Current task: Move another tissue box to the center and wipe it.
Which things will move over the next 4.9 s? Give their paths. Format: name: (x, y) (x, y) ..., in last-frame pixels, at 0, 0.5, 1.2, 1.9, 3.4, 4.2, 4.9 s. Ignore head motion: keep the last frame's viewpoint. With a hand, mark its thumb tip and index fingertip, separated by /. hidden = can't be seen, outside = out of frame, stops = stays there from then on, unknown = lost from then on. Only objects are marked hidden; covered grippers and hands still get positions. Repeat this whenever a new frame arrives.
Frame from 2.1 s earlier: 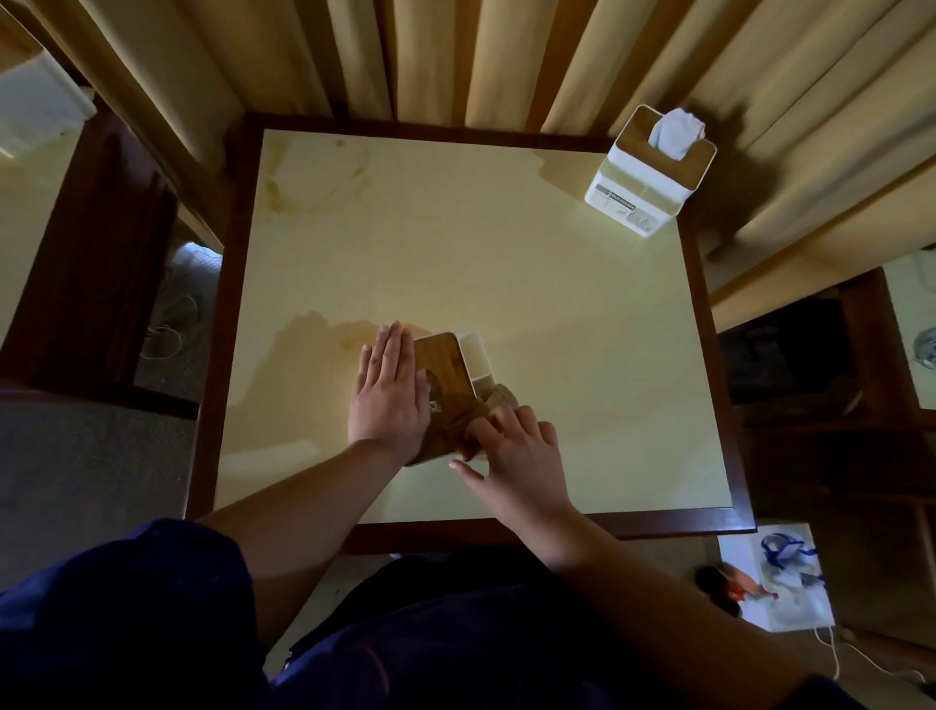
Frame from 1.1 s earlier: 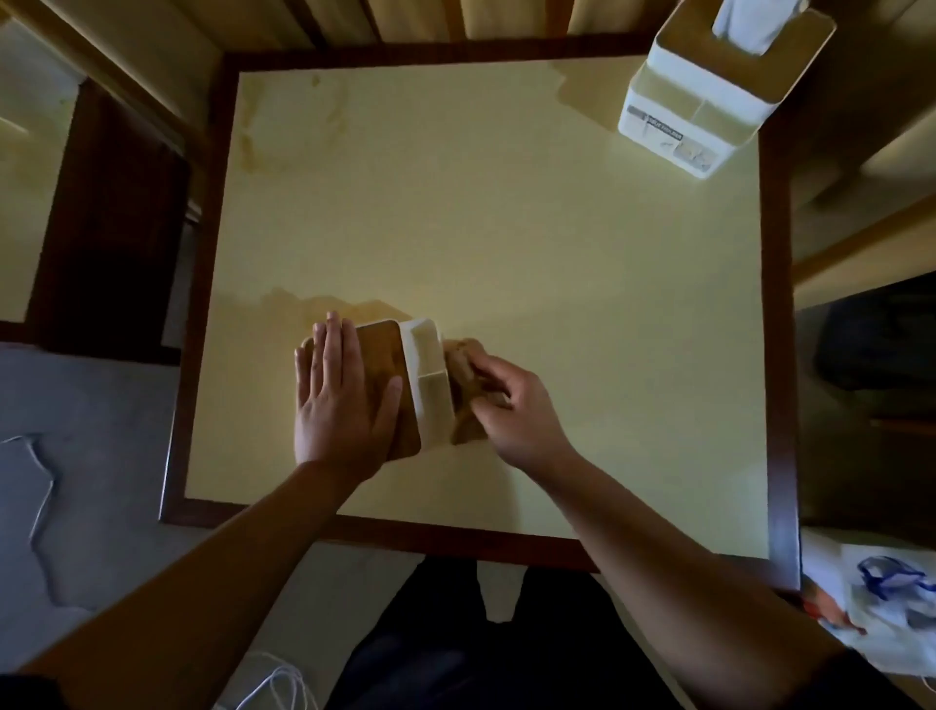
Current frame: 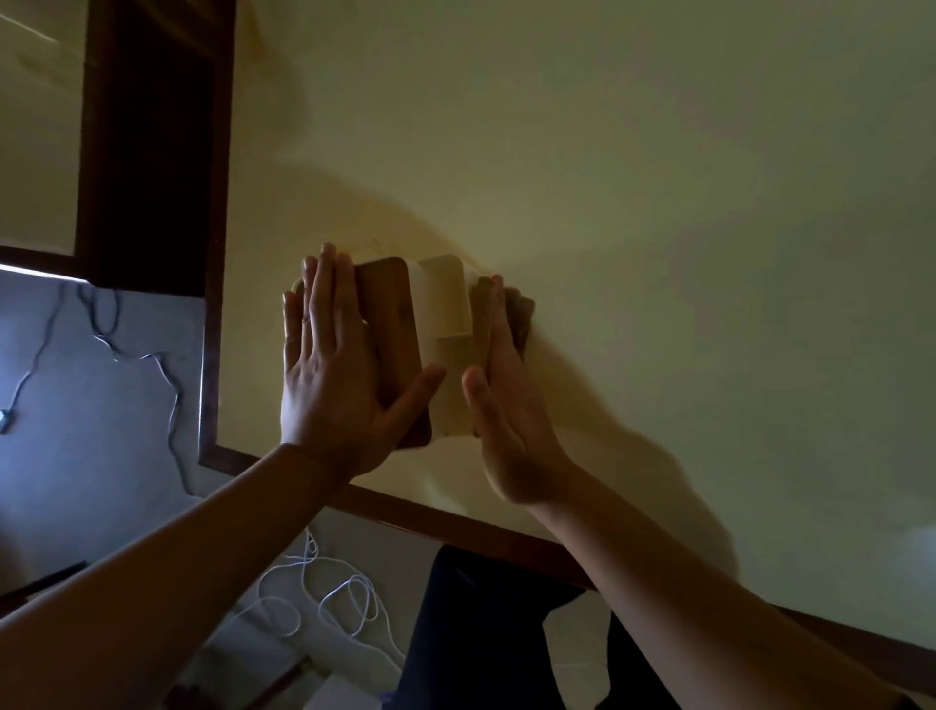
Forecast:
brown wiping cloth: (502, 334) (495, 329) (513, 372) (500, 280) (515, 405) (514, 435) (472, 260)
left hand: (444, 356)/(336, 256) (441, 357)/(336, 256) (438, 352)/(334, 256) (439, 353)/(337, 256) (446, 363)/(345, 256) (445, 364)/(345, 257) (422, 361)/(362, 249)
right hand: (464, 353)/(494, 276) (476, 328)/(486, 270) (483, 392)/(497, 323) (452, 287)/(474, 228) (478, 429)/(505, 341) (476, 462)/(500, 377) (472, 254)/(471, 211)

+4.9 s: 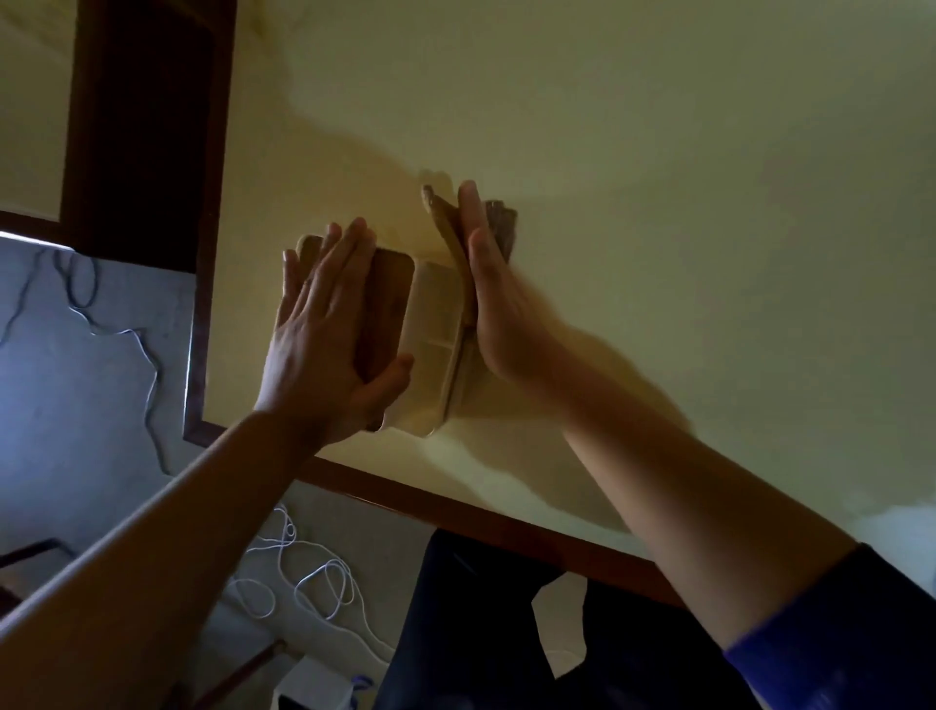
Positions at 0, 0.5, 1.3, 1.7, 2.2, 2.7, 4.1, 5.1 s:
white tissue box with wooden lid: (377, 334) (368, 331) (368, 354) stops
brown wiping cloth: (468, 246) (476, 335) (458, 278) (479, 407) (456, 259) (483, 411) (451, 260) (445, 241)
left hand: (416, 341)/(362, 229) (407, 309)/(335, 237) (421, 350)/(366, 253) (422, 358)/(369, 255) stops
right hand: (469, 240)/(470, 199) (470, 336)/(464, 283) (438, 284)/(443, 234) (455, 430)/(463, 353) (419, 260)/(423, 213) (443, 449)/(464, 363) (421, 258)/(427, 210) (417, 249)/(409, 204)

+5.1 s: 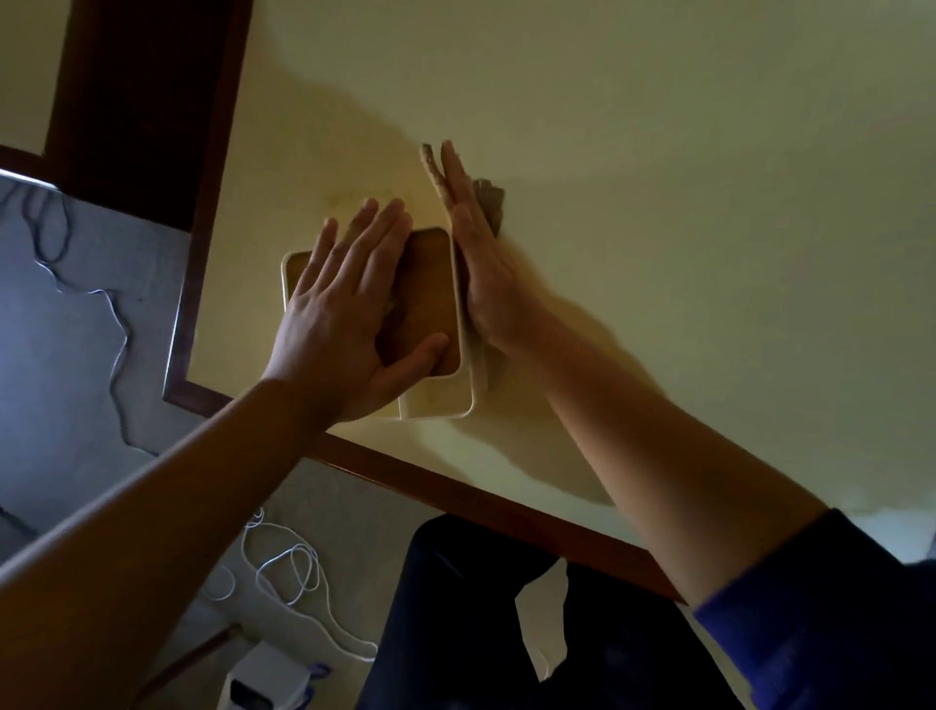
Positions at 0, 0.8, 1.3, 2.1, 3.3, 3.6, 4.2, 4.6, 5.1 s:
white tissue box with wooden lid: (383, 322) (384, 312) (397, 309) stops
brown wiping cloth: (471, 209) (503, 305) (506, 366) (499, 293) (510, 384) (496, 283) (506, 378) (493, 266) (507, 352)
left hand: (446, 325)/(397, 216) (460, 275)/(359, 188) (455, 284)/(374, 203) (460, 284)/(387, 202) (443, 283)/(390, 199) stops
right hand: (443, 213)/(435, 168) (499, 304)/(481, 255) (494, 378)/(488, 316) (473, 314)/(472, 254) (498, 405)/(496, 334) (475, 286)/(473, 232) (490, 405)/(489, 335) (470, 274)/(469, 222) (487, 357)/(482, 302)

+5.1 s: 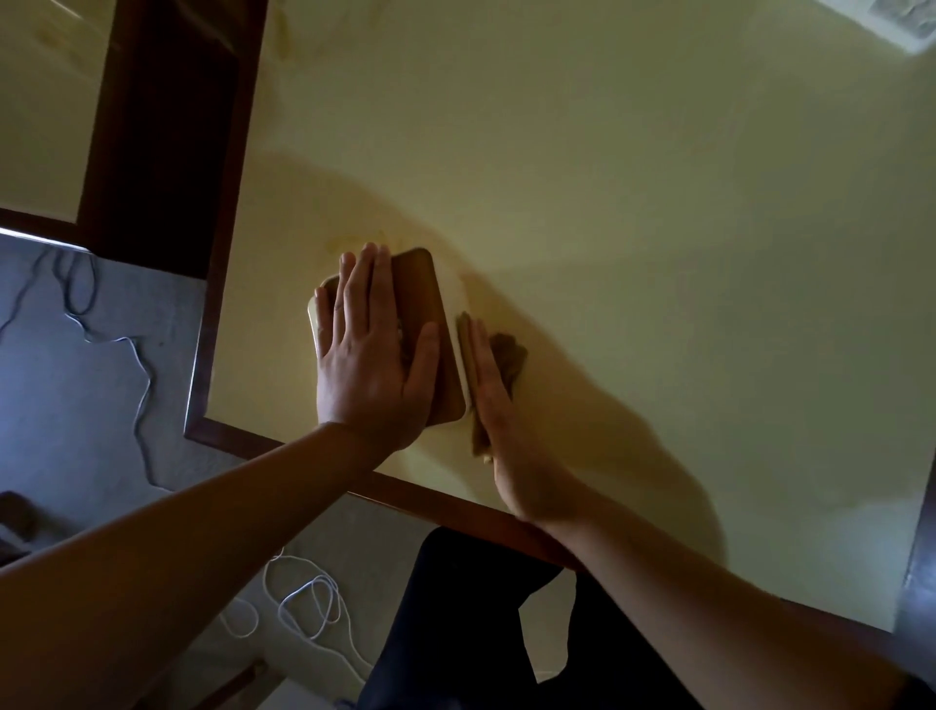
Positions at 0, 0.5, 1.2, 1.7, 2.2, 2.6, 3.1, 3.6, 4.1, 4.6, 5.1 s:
white tissue box with wooden lid: (390, 344) (389, 343) (390, 343) (390, 343) (391, 342) (382, 345) (368, 350) (323, 347) (322, 339) (323, 324) (324, 326)
brown wiping cloth: (491, 373) (465, 265) (488, 401) (454, 251) (489, 384) (479, 376) (471, 393) (428, 370) (413, 368) (413, 344) (392, 240)
left hand: (427, 316)/(375, 245) (427, 316)/(376, 245) (426, 314)/(370, 241) (425, 316)/(369, 246) (416, 315)/(374, 247) (418, 316)/(373, 247) (422, 331)/(383, 252) (355, 375)/(391, 295) (351, 356)/(312, 268) (366, 352)/(338, 252) (370, 354)/(337, 253)
right hand: (471, 379)/(467, 329) (439, 273)/(429, 233) (476, 415)/(481, 350) (429, 240)/(424, 207) (452, 413)/(476, 340) (472, 401)/(466, 352) (476, 381)/(468, 345) (433, 357)/(430, 331) (436, 377)/(397, 334) (405, 357)/(422, 309) (387, 246)/(407, 211)

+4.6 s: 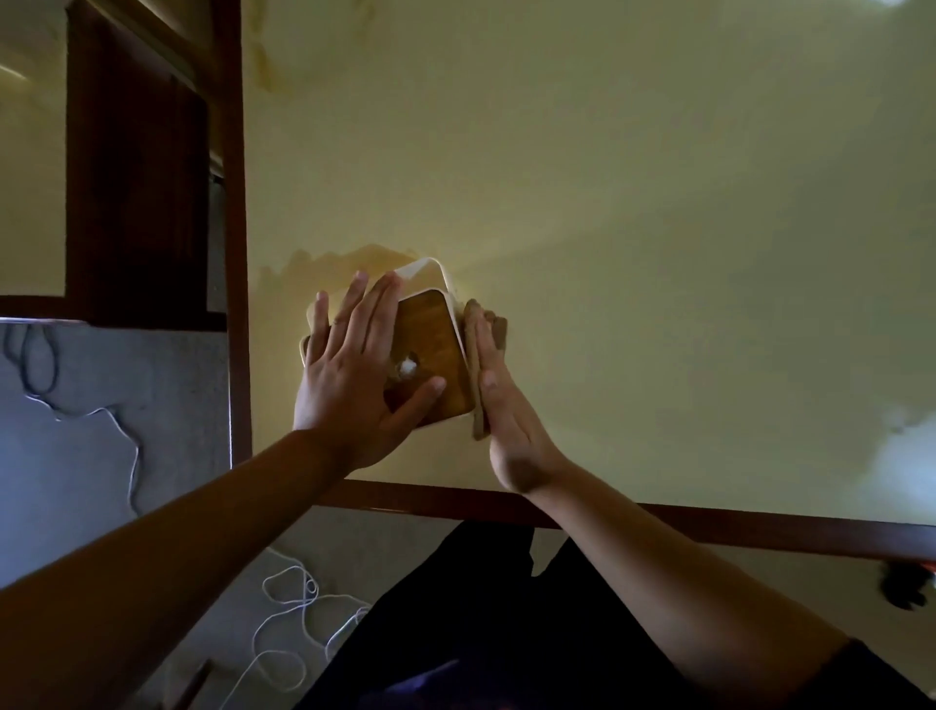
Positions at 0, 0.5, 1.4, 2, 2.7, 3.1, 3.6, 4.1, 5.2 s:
white tissue box with wooden lid: (392, 351) (391, 353) (387, 357) (389, 351) (392, 353) (388, 355) (391, 355) (386, 355) (384, 373)
brown wiping cloth: (481, 354) (433, 256) (430, 266) (462, 302) (475, 380) (438, 261) (477, 367) (469, 301) (593, 316)
left hand: (443, 371)/(391, 276) (444, 372)/(388, 278) (438, 369)/(380, 277) (437, 369)/(382, 278) (437, 369)/(381, 278) (438, 369)/(382, 278) (439, 370)/(380, 277) (438, 370)/(378, 278) (455, 448)/(396, 297)
right hand: (481, 368)/(478, 318) (435, 262)/(439, 224) (441, 280)/(430, 231) (454, 323)/(445, 275) (479, 382)/(469, 329) (440, 277)/(432, 230) (473, 365)/(465, 316) (455, 319)/(453, 271) (593, 384)/(562, 358)

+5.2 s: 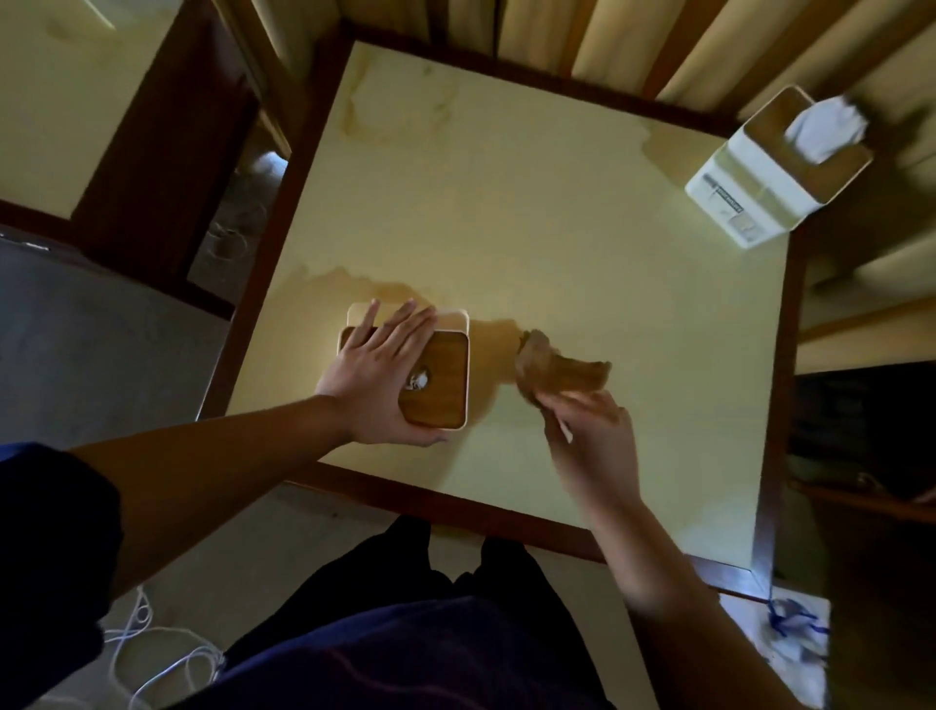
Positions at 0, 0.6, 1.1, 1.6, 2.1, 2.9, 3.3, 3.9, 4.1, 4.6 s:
white tissue box with wooden lid: (408, 369) (413, 397) (413, 394) (372, 409) (296, 409) stops
brown wiping cloth: (556, 372) (546, 392) (548, 403) (548, 403) (548, 403) (471, 416) (344, 348) (361, 411) (388, 390) (354, 420)
left hand: (450, 437)/(430, 317) (373, 459)/(473, 380) (459, 385)/(399, 314) (389, 402)/(361, 320) (284, 400)/(258, 326) (364, 463)/(306, 321) (347, 436)/(287, 328) (338, 441)/(287, 331) (334, 431)/(286, 330) (338, 438)/(289, 332)
right hand: (552, 416)/(536, 393) (503, 401)/(516, 380) (489, 424)/(480, 364) (424, 441)/(434, 374) (329, 448)/(333, 368) (472, 420)/(464, 405) (358, 379)/(339, 352) (404, 445)/(352, 431) (399, 392)/(367, 379) (397, 447)/(334, 442)

